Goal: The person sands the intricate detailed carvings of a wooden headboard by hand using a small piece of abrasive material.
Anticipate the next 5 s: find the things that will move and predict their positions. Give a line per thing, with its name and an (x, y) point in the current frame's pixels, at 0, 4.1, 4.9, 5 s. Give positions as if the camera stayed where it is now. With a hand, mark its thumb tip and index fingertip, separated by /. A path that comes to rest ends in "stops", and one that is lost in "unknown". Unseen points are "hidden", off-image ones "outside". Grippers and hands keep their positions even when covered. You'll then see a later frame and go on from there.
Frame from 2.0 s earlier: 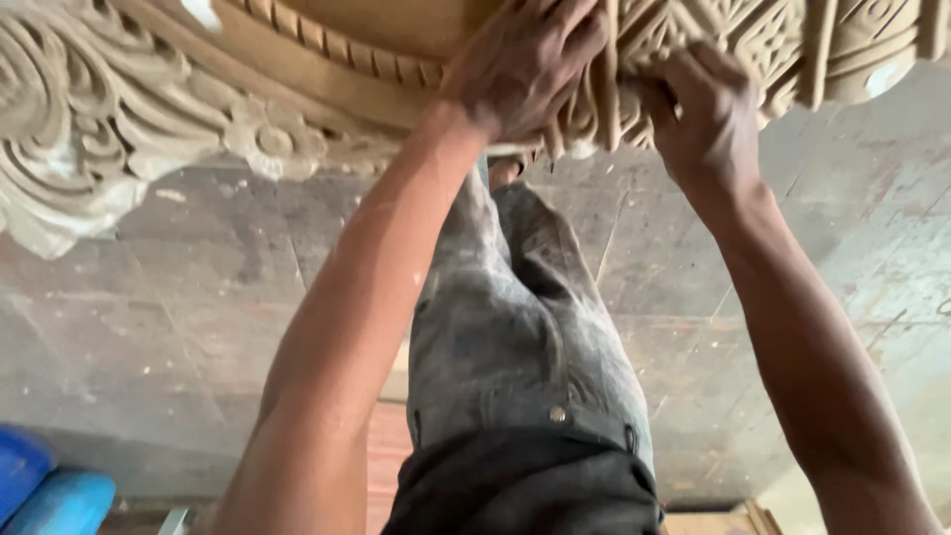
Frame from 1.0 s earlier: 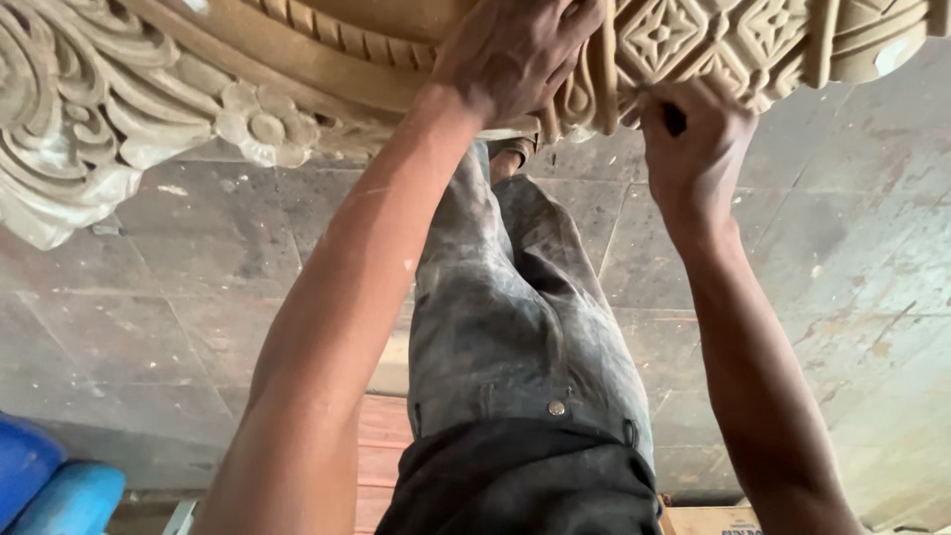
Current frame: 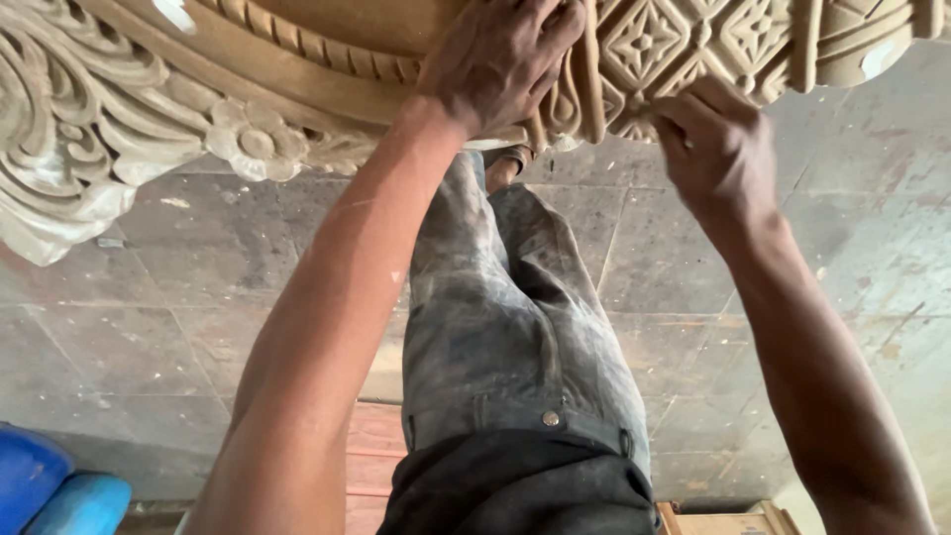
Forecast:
small folded gray sandpaper piece: (642, 113) (675, 140) (649, 132) (640, 134)
left hand: (547, 42)/outside (539, 40)/outside (538, 39)/(560, 3) (535, 40)/(556, 6)
right hand: (655, 104)/(659, 111) (670, 140)/(673, 139) (651, 137)/(656, 135) (643, 136)/(651, 132)

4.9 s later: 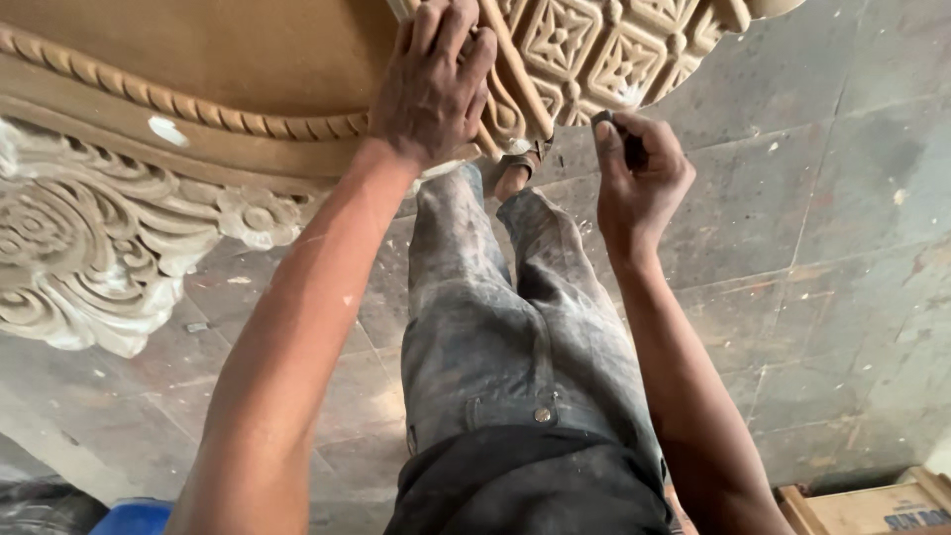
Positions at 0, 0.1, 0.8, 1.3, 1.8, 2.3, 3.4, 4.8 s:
small folded gray sandpaper piece: (602, 120) (590, 126) (525, 3) (464, 46) outside (437, 74) (443, 82) (419, 68)
left hand: (475, 75)/(479, 40) (473, 77)/(478, 43) (463, 67)/(468, 36) (435, 79)/(451, 29) (415, 59)/(429, 29) (433, 62)/(456, 33) (437, 88)/(447, 70) (422, 76)/(423, 59)
right hand: (605, 124)/(611, 121) (593, 127)/(601, 121) (515, 12)/(518, 25) (475, 29)/(483, 41) (476, 14)/(481, 25) (464, 70)/(454, 65) (455, 98)/(446, 86) (434, 108)/(421, 101)

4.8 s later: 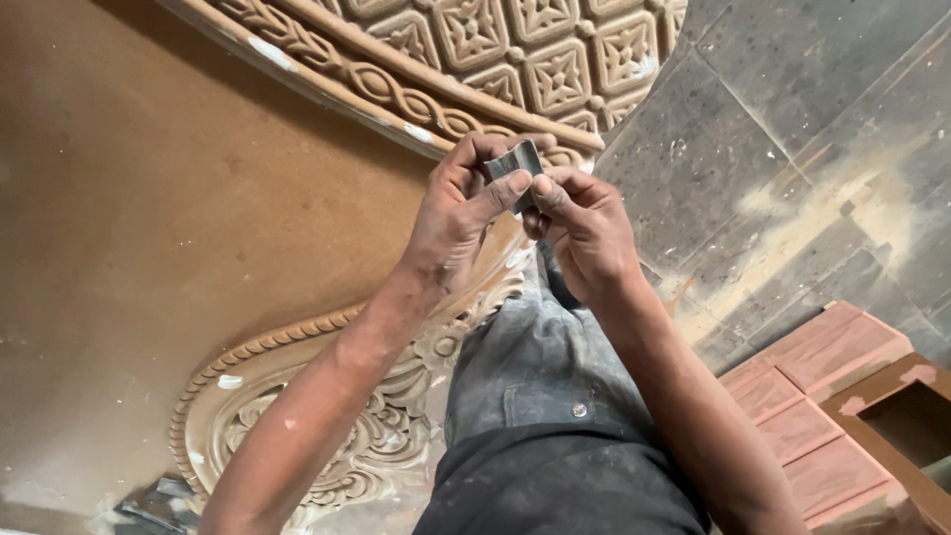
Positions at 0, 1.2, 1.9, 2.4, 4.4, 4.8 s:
small folded gray sandpaper piece: (514, 168) hidden hidden (477, 81) hidden (568, 44)
left hand: (519, 178)/(512, 164) (470, 85)/(475, 91) (459, 73)/(459, 88) (463, 90)/(475, 91) unknown
right hand: (546, 182)/(533, 185) (558, 86)/(603, 54) (556, 85)/(606, 60) (562, 85)/(613, 60) (630, 87)/(660, 71) (611, 105)/(647, 68)

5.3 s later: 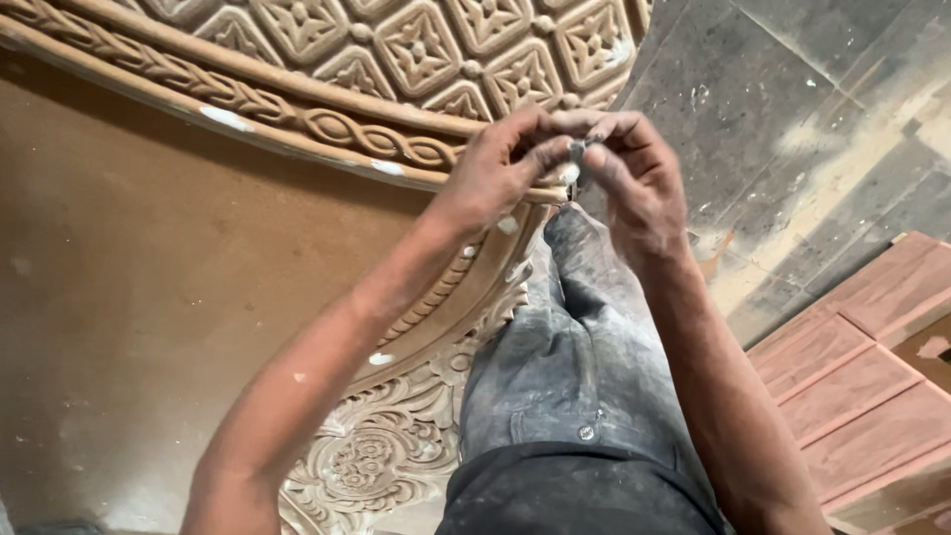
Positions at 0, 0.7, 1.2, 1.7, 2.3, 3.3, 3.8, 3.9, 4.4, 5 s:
small folded gray sandpaper piece: (578, 155) (565, 96) (545, 77) (531, 53) (551, 105) (584, 24) (592, 69) (612, 34) (593, 24) (586, 14)
left hand: (560, 145)/(560, 136) (472, 57)/(481, 44) (470, 65)/(479, 48) (468, 71)/(477, 53) (469, 74)/(478, 55) (483, 88)/(489, 31) (478, 82)/(484, 27) stops
right hand: (594, 151)/(590, 133) (562, 94)/(566, 78) (544, 92)/(547, 78) (550, 67)/(544, 62) (568, 98)/(560, 89) (593, 31)/(589, 21) (596, 59)/(593, 55) (611, 41)/(605, 40) (598, 30)/(602, 31) (604, 30)/(604, 33)

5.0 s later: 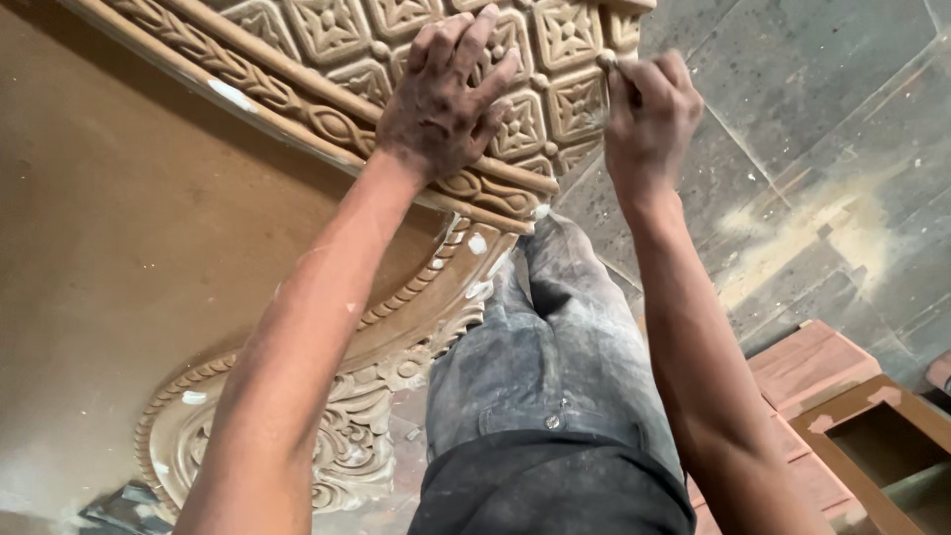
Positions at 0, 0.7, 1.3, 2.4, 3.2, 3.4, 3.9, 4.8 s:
small folded gray sandpaper piece: (609, 65) (606, 80) (612, 121) (608, 63) (605, 85) (605, 90) (603, 103) (529, 154)
left hand: (499, 106)/(509, 58) (491, 109)/(501, 63) (492, 109)/(501, 68) (488, 101)/(505, 56) (487, 97)/(499, 50) (485, 90)/(495, 45) (479, 16)/outside (530, 167)/(524, 161)
right hand: (623, 82)/(623, 86) (609, 93)/(604, 90) (620, 102)/(618, 101) (620, 35)/(618, 41) (597, 12)/(600, 31) (596, 25)/(597, 38) (605, 97)/(608, 70) (544, 160)/(539, 162)

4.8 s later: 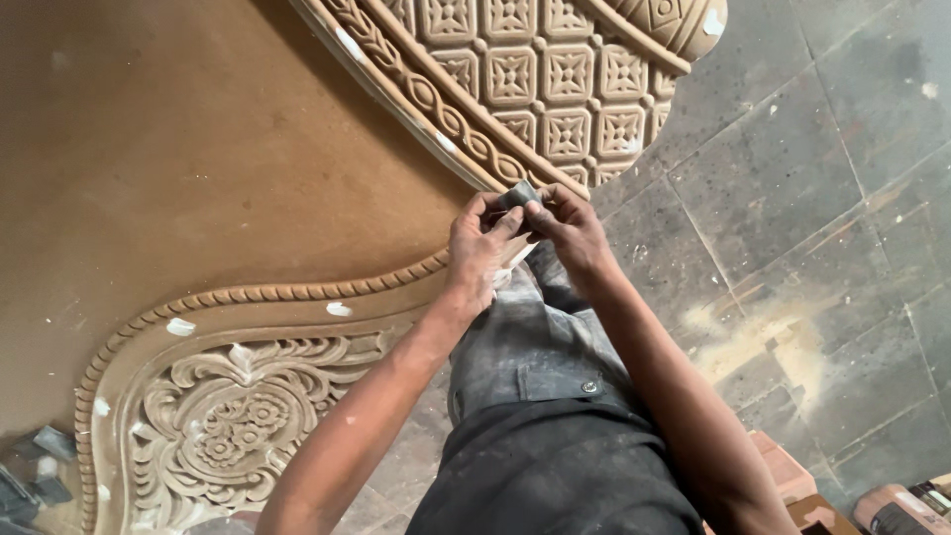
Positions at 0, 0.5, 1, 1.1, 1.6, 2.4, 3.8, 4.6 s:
small folded gray sandpaper piece: (520, 198) (518, 199) (517, 191) (521, 194) (515, 215) (493, 208) (610, 112) (589, 115)
left hand: (520, 209)/(515, 203) (518, 212)/(508, 196) (513, 202)/(510, 187) (516, 200)/(513, 187) (505, 209)/(503, 200) (483, 209)/(477, 199) (486, 130)/(499, 117) (487, 141)/(488, 127)
right hand: (532, 204)/(527, 206) (527, 204)/(528, 213) (526, 198)/(522, 202) (528, 198)/(525, 198) (517, 219)/(516, 217) (502, 208)/(502, 198) (623, 115)/(617, 109) (604, 117)/(599, 114)

